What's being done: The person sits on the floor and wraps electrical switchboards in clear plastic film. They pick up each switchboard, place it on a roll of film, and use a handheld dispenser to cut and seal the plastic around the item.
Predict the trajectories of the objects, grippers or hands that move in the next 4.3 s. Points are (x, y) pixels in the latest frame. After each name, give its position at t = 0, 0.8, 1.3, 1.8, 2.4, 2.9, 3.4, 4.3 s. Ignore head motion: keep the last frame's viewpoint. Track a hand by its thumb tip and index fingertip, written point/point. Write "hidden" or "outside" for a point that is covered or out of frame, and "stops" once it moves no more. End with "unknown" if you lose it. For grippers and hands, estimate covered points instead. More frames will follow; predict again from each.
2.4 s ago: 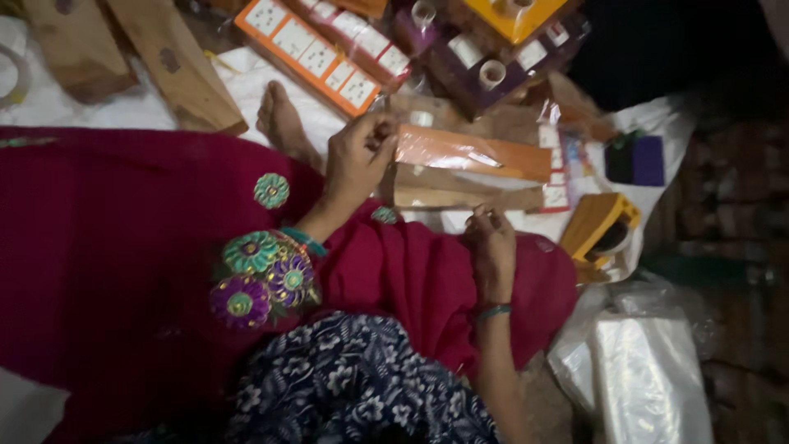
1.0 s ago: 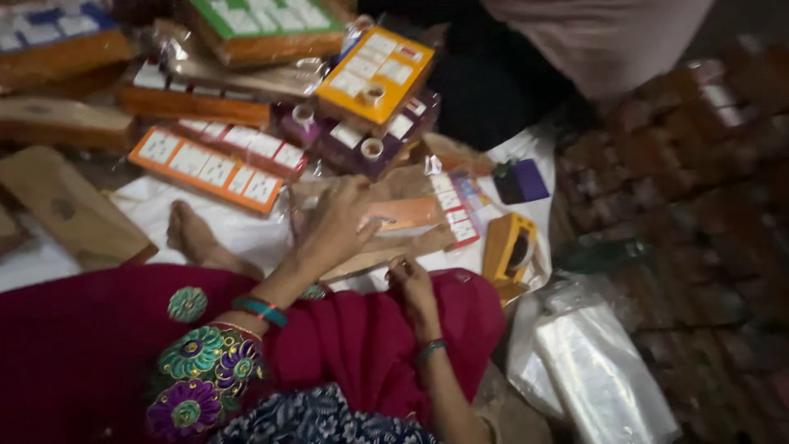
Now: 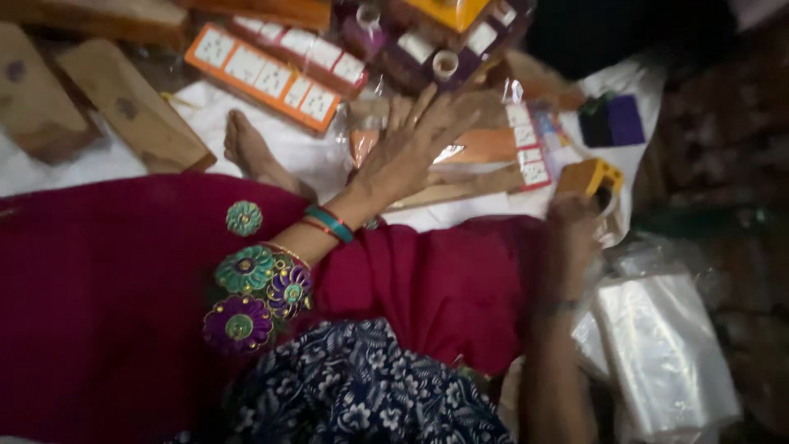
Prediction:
orange wooden switchboard in clear plastic: (434, 147) (429, 145) (434, 145) (436, 142) (437, 139) (445, 144) (469, 133) (465, 133)
left hand: (454, 174)/(473, 108) (447, 166)/(464, 101) (460, 164)/(471, 96) (453, 165)/(492, 118) (440, 176)/(472, 131) (416, 170)/(426, 90) (452, 166)/(440, 92) (455, 162)/(437, 90)
right hand: (570, 209)/(570, 204) (604, 234)/(599, 235) (574, 231)/(568, 231) (495, 144)/(489, 144) (468, 162)/(476, 171) (624, 218)/(625, 218) (611, 217)/(606, 220) (584, 210)/(578, 207)

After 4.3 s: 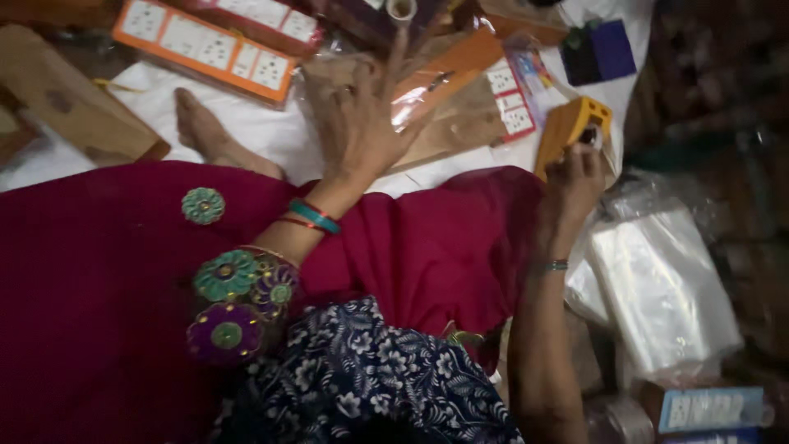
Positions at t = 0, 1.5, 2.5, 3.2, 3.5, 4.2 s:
orange wooden switchboard in clear plastic: (434, 81) (438, 90) (453, 69) (442, 91) (446, 91) (431, 65)
left hand: (428, 116)/(395, 34) (398, 143)/(389, 64) (425, 120)/(412, 47) (404, 145)/(385, 68) (409, 146)/(415, 113) (388, 113)/(360, 32)
right hand: (573, 152)/(566, 149) (603, 144)/(605, 144) (570, 109)/(566, 114) (420, 126)/(426, 119) (424, 144)/(439, 139) (412, 160)/(417, 160)

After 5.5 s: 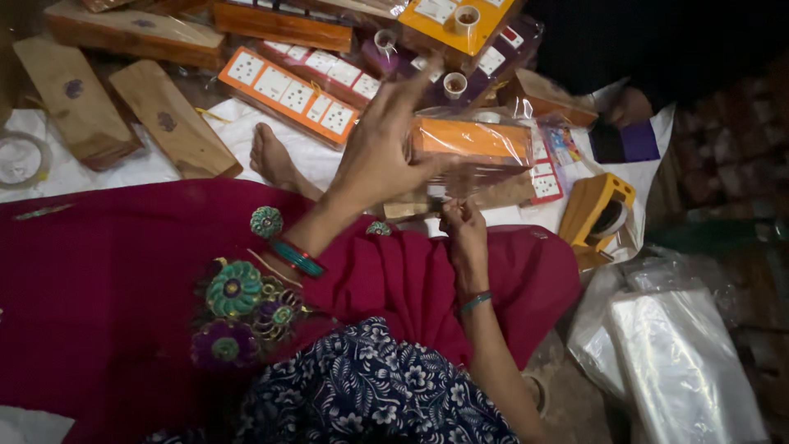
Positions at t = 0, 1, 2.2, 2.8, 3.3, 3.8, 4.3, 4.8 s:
orange wooden switchboard in clear plastic: (469, 150) (491, 141) (474, 157) (460, 156) (443, 154) (468, 158) (464, 156) (457, 151)
left hand: (457, 149)/(436, 55) (496, 117)/(505, 89) (445, 131)/(447, 102) (447, 135)/(447, 125) (416, 127)/(419, 118) (457, 142)/(473, 88) (447, 133)/(446, 127) (436, 139)/(435, 131)
right hand: (446, 206)/(448, 204) (517, 201)/(529, 185) (470, 138)/(468, 121) (463, 142)/(469, 133) (448, 142)/(462, 118) (462, 124)/(470, 116) (453, 143)/(463, 115) (459, 148)/(460, 129)

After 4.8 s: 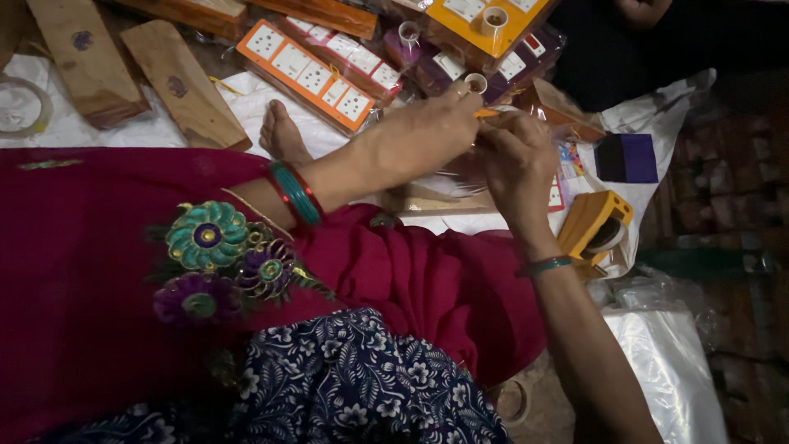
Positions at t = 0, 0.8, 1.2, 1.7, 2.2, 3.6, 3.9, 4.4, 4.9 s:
orange wooden switchboard in clear plastic: (475, 150) (500, 147) (503, 149) (485, 159) (497, 152) (513, 144) (500, 143) (500, 148) (506, 149)
left hand: (455, 136)/(455, 128) (468, 160)/(478, 137) (478, 170)/(478, 147) (446, 168)/(455, 151) (473, 167)/(478, 148) (497, 165)/(495, 123) (495, 174)/(485, 114) (451, 160)/(448, 121) (466, 140)/(440, 86)
right hand: (477, 148)/(481, 129) (646, 243)/(650, 235) (604, 238)/(600, 245) (585, 288)/(575, 285) (631, 214)/(621, 215) (518, 160)/(528, 150) (498, 176)/(506, 180) (450, 228)/(464, 232) (449, 227)/(461, 231)

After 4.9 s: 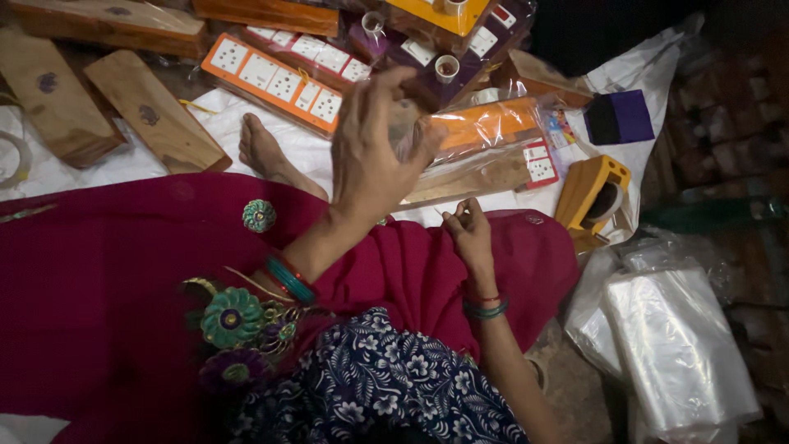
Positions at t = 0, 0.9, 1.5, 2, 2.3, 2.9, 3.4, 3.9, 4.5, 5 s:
orange wooden switchboard in clear plastic: (481, 132) (479, 130) (477, 130) (471, 107) (486, 127) (489, 122) (493, 116) (485, 118) (478, 135) (482, 140)
left hand: (440, 128)/(405, 79) (447, 141)/(437, 131) (452, 154)/(411, 87) (435, 118)/(400, 37) (444, 141)/(416, 76) (452, 138)/(419, 69) (461, 139)/(452, 79) (465, 155)/(450, 107) (467, 117)/(442, 71) (444, 87)/(443, 75)
right hand: (446, 214)/(458, 216) (451, 212)/(463, 213) (623, 203)/(633, 204) (615, 228)/(615, 232) (583, 242)/(580, 246) (512, 137)/(509, 130) (471, 122)/(484, 113) (470, 153)/(491, 150) (441, 219)/(455, 217) (446, 220)/(458, 219)

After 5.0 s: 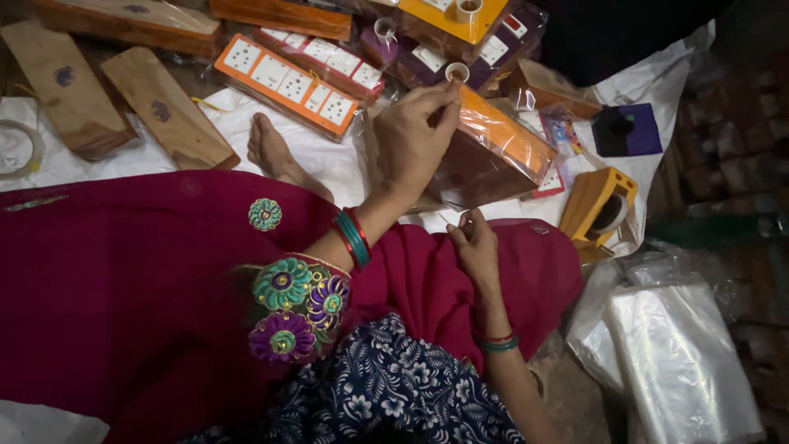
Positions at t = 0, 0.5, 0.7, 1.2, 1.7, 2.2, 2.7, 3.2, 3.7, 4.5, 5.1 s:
orange wooden switchboard in clear plastic: (491, 150) (500, 155) (500, 155) (489, 159) (470, 161) (488, 159) (499, 155) (503, 150) (501, 156) (504, 147) (505, 139)
left hand: (456, 97)/(454, 85) (467, 168)/(481, 130) (468, 176)/(478, 135) (456, 169)/(455, 140) (436, 155)/(437, 138) (443, 146)/(455, 138) (454, 149)/(448, 89) (470, 147)/(460, 91) (481, 168)/(481, 136) (509, 171)/(524, 103) (503, 153)/(523, 71)
right hand: (450, 227)/(462, 228) (475, 223)/(479, 221) (581, 222)/(581, 222) (583, 222)/(608, 217) (593, 257)/(585, 263) (587, 257)/(576, 255) (666, 176)/(656, 191) (479, 140)/(498, 135) (618, 121)/(609, 146) (600, 225)/(602, 226) (578, 255)/(566, 247)

